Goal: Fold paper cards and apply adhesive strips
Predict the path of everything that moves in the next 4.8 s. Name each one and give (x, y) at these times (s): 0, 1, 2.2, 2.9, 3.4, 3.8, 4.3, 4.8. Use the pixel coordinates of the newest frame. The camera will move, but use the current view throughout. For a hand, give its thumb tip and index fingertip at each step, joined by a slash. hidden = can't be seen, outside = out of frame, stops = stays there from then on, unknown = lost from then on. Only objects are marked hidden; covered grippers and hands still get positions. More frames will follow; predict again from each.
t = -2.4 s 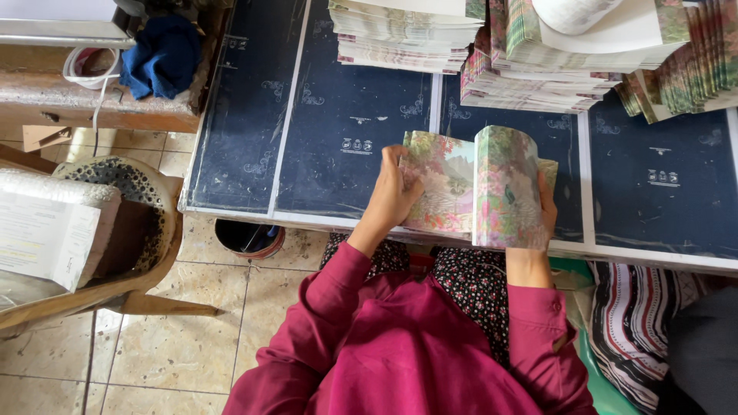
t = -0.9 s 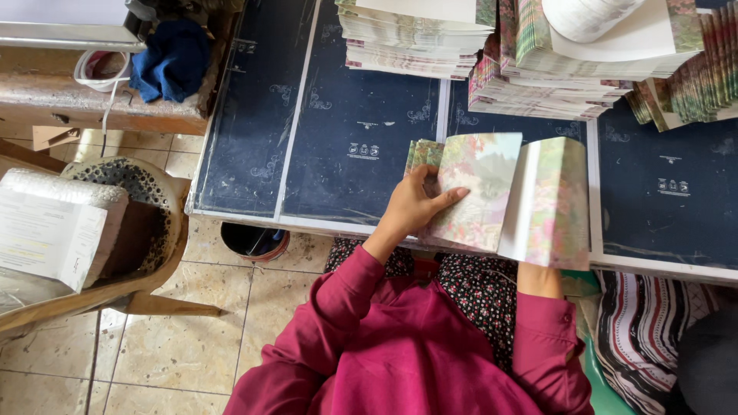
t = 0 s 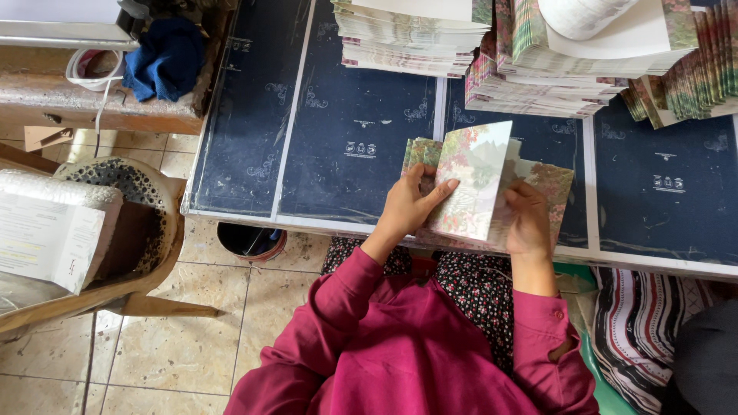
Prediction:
stack of floral folded cards: (487, 194) (492, 200) (480, 203) (496, 188) (485, 188) (483, 196) (471, 190) (498, 190)
left hand: (457, 189)/(440, 183) (459, 201)/(437, 193) (442, 210)/(402, 165) (448, 199)/(427, 151) (438, 225)/(419, 160) (434, 213)/(415, 178) (435, 210)/(418, 170) (466, 193)/(517, 154)
right hand: (502, 194)/(497, 193) (571, 192)/(547, 189) (521, 211)/(540, 216) (538, 202)/(575, 181) (502, 223)/(540, 182) (532, 245)/(681, 142) (514, 222)/(519, 175) (483, 206)/(489, 205)

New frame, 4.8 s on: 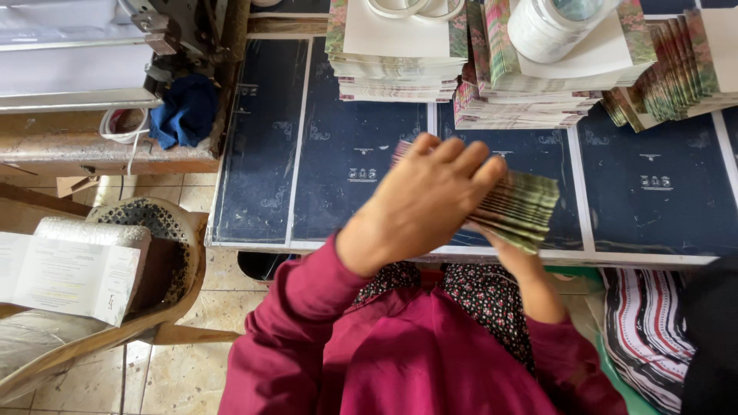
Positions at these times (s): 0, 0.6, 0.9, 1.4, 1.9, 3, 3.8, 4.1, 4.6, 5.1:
stack of floral folded cards: (487, 202) (459, 197) (475, 205) (479, 212) (489, 207) (482, 216) (492, 234) (485, 237) (485, 227) (485, 228)
left hand: (455, 207)/(493, 172) (437, 206)/(470, 178) (428, 218)/(414, 182) (435, 229)/(421, 206) (428, 227)/(422, 195) (406, 187)/(416, 199) (442, 234)/(414, 217) (429, 236)/(412, 235) (428, 229)/(412, 221) (429, 222)/(413, 214)
right hand: (478, 216)/(482, 215) (483, 225)/(491, 216) (536, 225)/(547, 213) (455, 260)/(490, 178) (445, 265)/(465, 184) (455, 219)/(470, 215) (488, 234)/(502, 224) (511, 239)/(525, 238) (535, 231)/(532, 232) (535, 249)/(549, 216)

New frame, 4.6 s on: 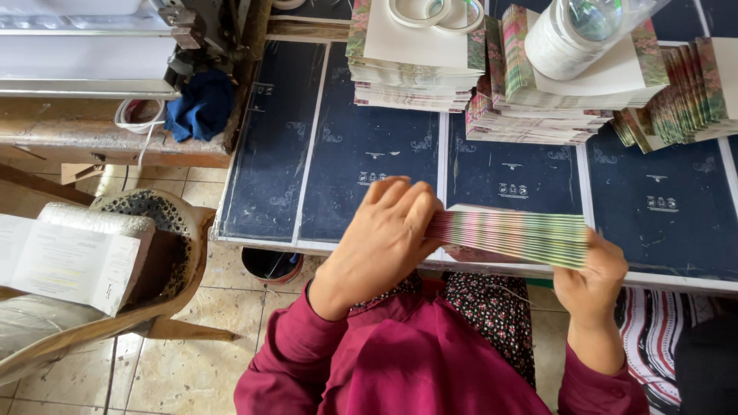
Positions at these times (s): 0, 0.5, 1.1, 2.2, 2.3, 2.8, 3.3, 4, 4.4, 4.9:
stack of floral folded cards: (502, 236) (497, 238) (479, 224) (463, 228) (459, 227) (480, 224) (470, 219) (469, 232) (443, 223) (440, 211)
left hand: (447, 235)/(433, 225) (442, 229)/(427, 220) (439, 234)/(413, 210) (411, 210)/(403, 210) (412, 209)/(405, 210) (418, 228)/(410, 198) (426, 244)/(423, 221) (418, 239)/(416, 238) (392, 221)/(400, 211) (393, 221)/(371, 181)
right hand: (549, 244)/(546, 244) (546, 262)/(562, 230) (493, 242)/(525, 218) (509, 243)/(511, 230) (483, 258)/(513, 220) (502, 253)/(515, 228) (488, 258)/(498, 236) (543, 236)/(518, 230) (486, 251)/(494, 222) (484, 235)/(494, 208)

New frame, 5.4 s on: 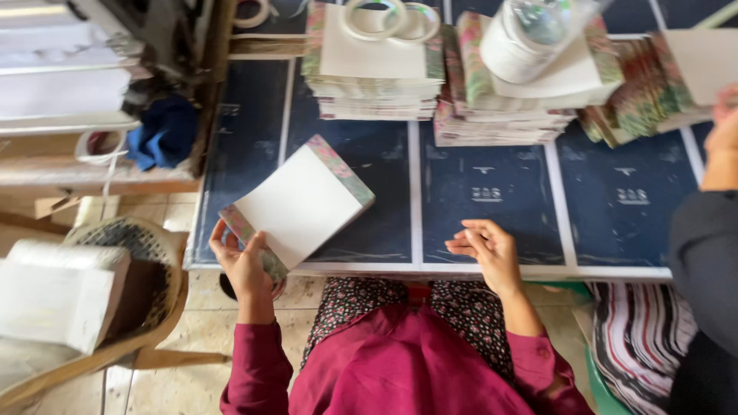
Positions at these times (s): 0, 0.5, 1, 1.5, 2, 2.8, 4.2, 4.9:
stack of floral folded cards: (297, 205) (270, 145) (273, 106) (283, 95) (273, 90) stops
left hand: (265, 237)/(220, 224) (252, 177)/(209, 195) (274, 128)/(223, 137) (320, 157)/(287, 127) (309, 162)/(274, 123) (394, 228)/(364, 193) (531, 210)/(522, 166) (531, 195)/(526, 156)
right hand: (468, 238)/(464, 229) (471, 243)/(466, 235) (470, 240)/(463, 234) (472, 243)/(465, 237) (472, 244)/(465, 238) (516, 228)/(530, 205) (582, 216)/(601, 201) outside

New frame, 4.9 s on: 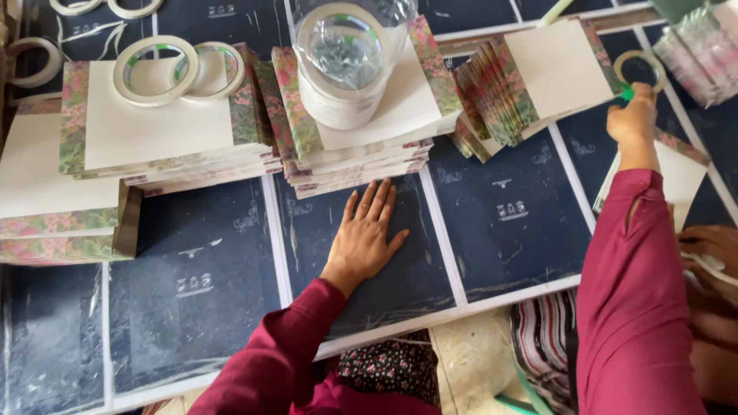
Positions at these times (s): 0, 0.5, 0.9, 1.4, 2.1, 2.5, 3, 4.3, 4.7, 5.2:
thin white tape roll: (639, 73) (639, 74) (639, 73) (678, 81) (466, 299) (355, 355) (287, 394) (310, 402) (304, 401) (288, 404)
green utility cutter: (626, 93) (623, 95) (592, 113) (579, 127) stops
left hand: (409, 237)/(395, 193) (410, 239)/(397, 195) (411, 239)/(398, 196) (410, 239)/(397, 195) (372, 236)/(382, 226) (330, 359)/(337, 370) (287, 411)/outside (279, 408)/outside outside outside
right hand: (614, 99)/(635, 68) (609, 108)/(636, 72) (627, 99)/(638, 71) (684, 86)/(654, 81) (525, 305)/(505, 321) (386, 350)/(390, 361) (326, 382)/(325, 400) (355, 381)/(360, 411) (347, 386)/(354, 405) (321, 391)/(330, 411)

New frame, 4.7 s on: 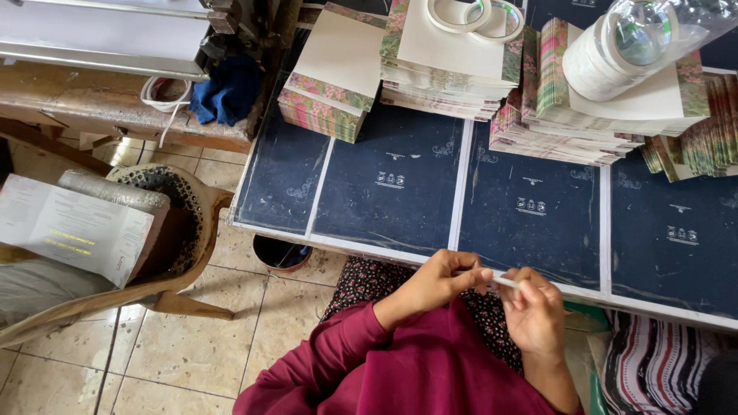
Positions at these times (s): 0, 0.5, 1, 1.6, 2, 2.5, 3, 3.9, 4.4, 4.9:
thin white tape roll: (494, 280) (475, 279) (484, 281) (481, 280) (483, 281) (487, 281) (485, 282) (473, 276) (477, 283) (472, 290)
left hand: (493, 280)/(487, 299) (492, 289)/(471, 297) (486, 285)/(489, 296) (488, 290)/(478, 293) (493, 290)/(485, 292) (497, 292)/(488, 294) (493, 291)/(485, 293) (480, 279)/(471, 285) (484, 284)/(484, 281) (482, 289)/(479, 287)
right hand: (520, 290)/(523, 306) (496, 286)/(494, 305) (510, 290)/(509, 306) (501, 289)/(489, 290) (501, 290)/(488, 283) (505, 289)/(490, 282) (502, 287)/(491, 283) (490, 289)/(487, 287) (489, 291)/(488, 291) (483, 294)/(483, 294)

